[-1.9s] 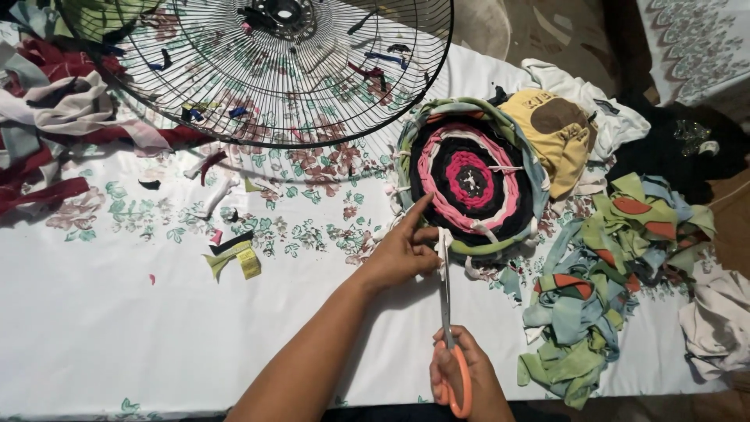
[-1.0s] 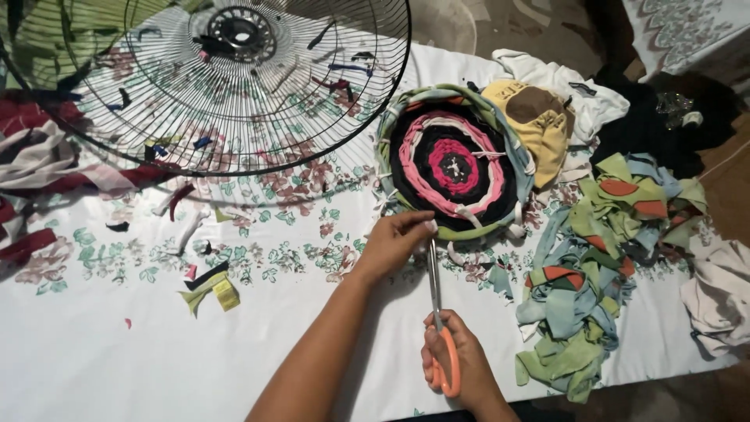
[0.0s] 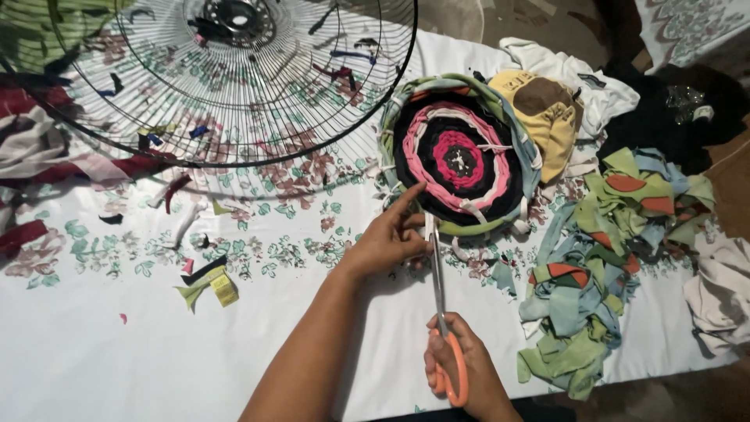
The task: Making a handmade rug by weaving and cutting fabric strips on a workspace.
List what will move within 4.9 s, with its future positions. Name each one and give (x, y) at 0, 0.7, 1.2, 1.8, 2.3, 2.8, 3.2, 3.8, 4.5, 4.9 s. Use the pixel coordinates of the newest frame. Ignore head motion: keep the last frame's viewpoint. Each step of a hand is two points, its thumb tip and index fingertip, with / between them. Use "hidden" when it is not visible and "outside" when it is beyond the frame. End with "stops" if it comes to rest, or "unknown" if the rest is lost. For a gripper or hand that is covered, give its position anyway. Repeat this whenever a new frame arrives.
orange-handled scissors: (441, 319) (437, 316) (490, 289) (460, 190) (446, 163) (454, 170) (464, 228) (475, 257) (458, 268) (449, 270)
round woven fabric rug: (458, 159) (455, 162) (455, 162) (453, 154) (451, 143) (452, 133) stops
left hand: (426, 248)/(421, 184) (421, 235)/(420, 187) (416, 229)/(410, 181) (421, 221)/(404, 175) (412, 191)/(410, 171) (420, 200)/(425, 183) (415, 195)/(410, 155) (417, 198)/(398, 143) (416, 202)/(392, 144) (413, 206)/(401, 147)
right hand: (434, 335)/(428, 330) (427, 333)/(425, 328) (473, 302)/(476, 298) (432, 220)/(444, 204) (429, 196)/(435, 170) (434, 204)/(445, 178) (472, 251)/(451, 240) (475, 276)/(465, 277) (456, 287)/(448, 283) (443, 290)/(439, 287)

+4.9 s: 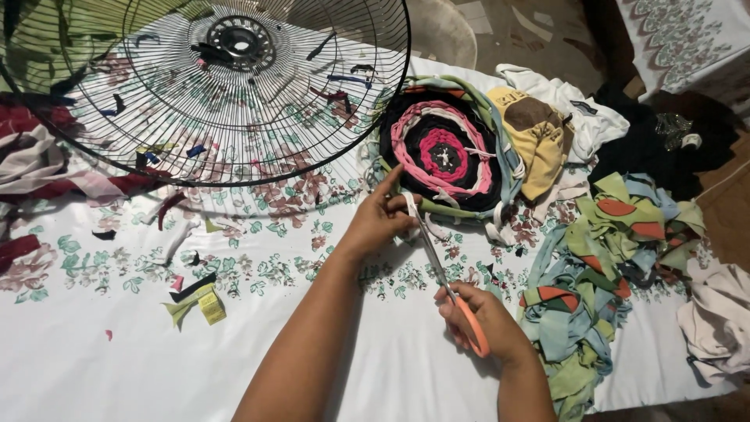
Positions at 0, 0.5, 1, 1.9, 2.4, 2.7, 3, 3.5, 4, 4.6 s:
orange-handled scissors: (446, 287) (444, 283) (446, 289) (437, 287) (431, 285) (428, 284) (426, 285) (427, 286) (441, 285) (432, 288)
round woven fabric rug: (445, 151) (447, 152) (445, 151) (446, 152) (447, 153) (447, 154) (447, 153) (446, 153) (452, 152) (460, 163)
left hand: (411, 223)/(398, 165) (409, 219)/(409, 176) (410, 222)/(415, 193) (406, 224)/(398, 165) (406, 230)/(393, 164) (405, 234)/(396, 166) (408, 239)/(397, 166) (402, 234)/(393, 164) (383, 226)/(395, 204) (388, 224)/(387, 220)
right hand: (440, 307)/(437, 304) (436, 309)/(434, 304) (443, 307)/(435, 308) (434, 302)/(426, 303) (427, 298)/(419, 304) (425, 295)/(416, 301) (421, 292)/(413, 300) (423, 302)/(417, 305) (465, 305)/(454, 275) (397, 228)/(401, 219)

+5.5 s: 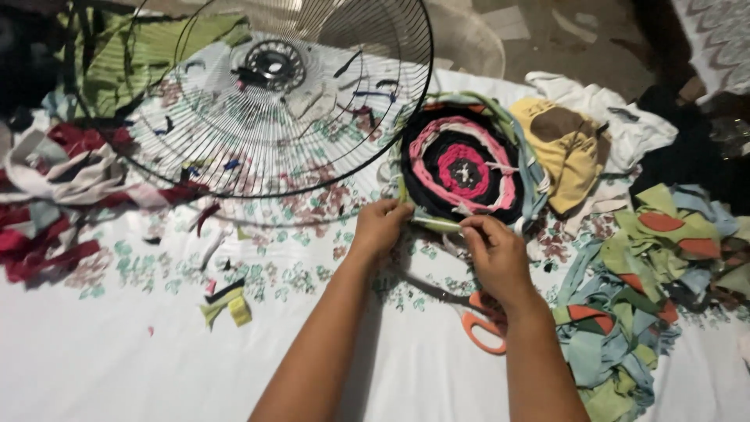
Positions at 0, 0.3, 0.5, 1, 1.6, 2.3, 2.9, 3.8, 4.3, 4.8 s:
left hand: (411, 206)/(411, 212) (411, 204)/(413, 206) (413, 205)/(416, 208) (407, 208)/(412, 210) (402, 211)/(410, 210) (401, 221)/(418, 209) (400, 215)/(398, 213) (396, 239)/(395, 231) (389, 233)/(395, 222) (399, 247)/(405, 242)
right hand: (465, 229)/(463, 222) (458, 215)/(451, 209) (447, 204)/(443, 196) (436, 211)/(435, 203) (428, 217)/(418, 206) (412, 234)/(429, 174) (417, 225)/(435, 172) (420, 222)/(421, 215) (412, 221)/(417, 219) (416, 219)/(423, 211)

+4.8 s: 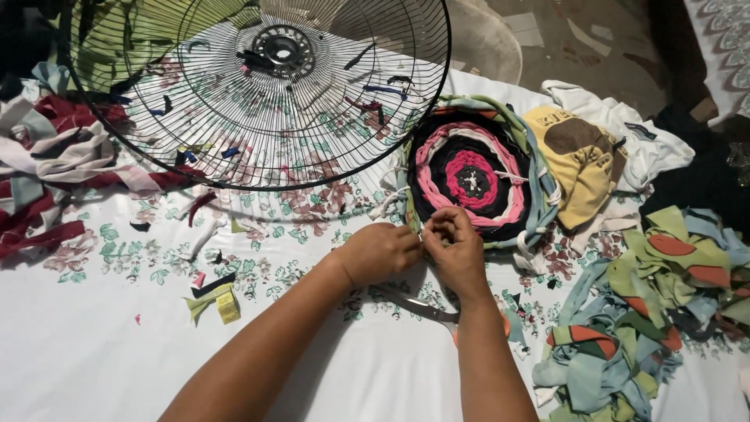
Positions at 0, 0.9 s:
left hand: (405, 258)/(412, 253) (413, 212)/(404, 212)

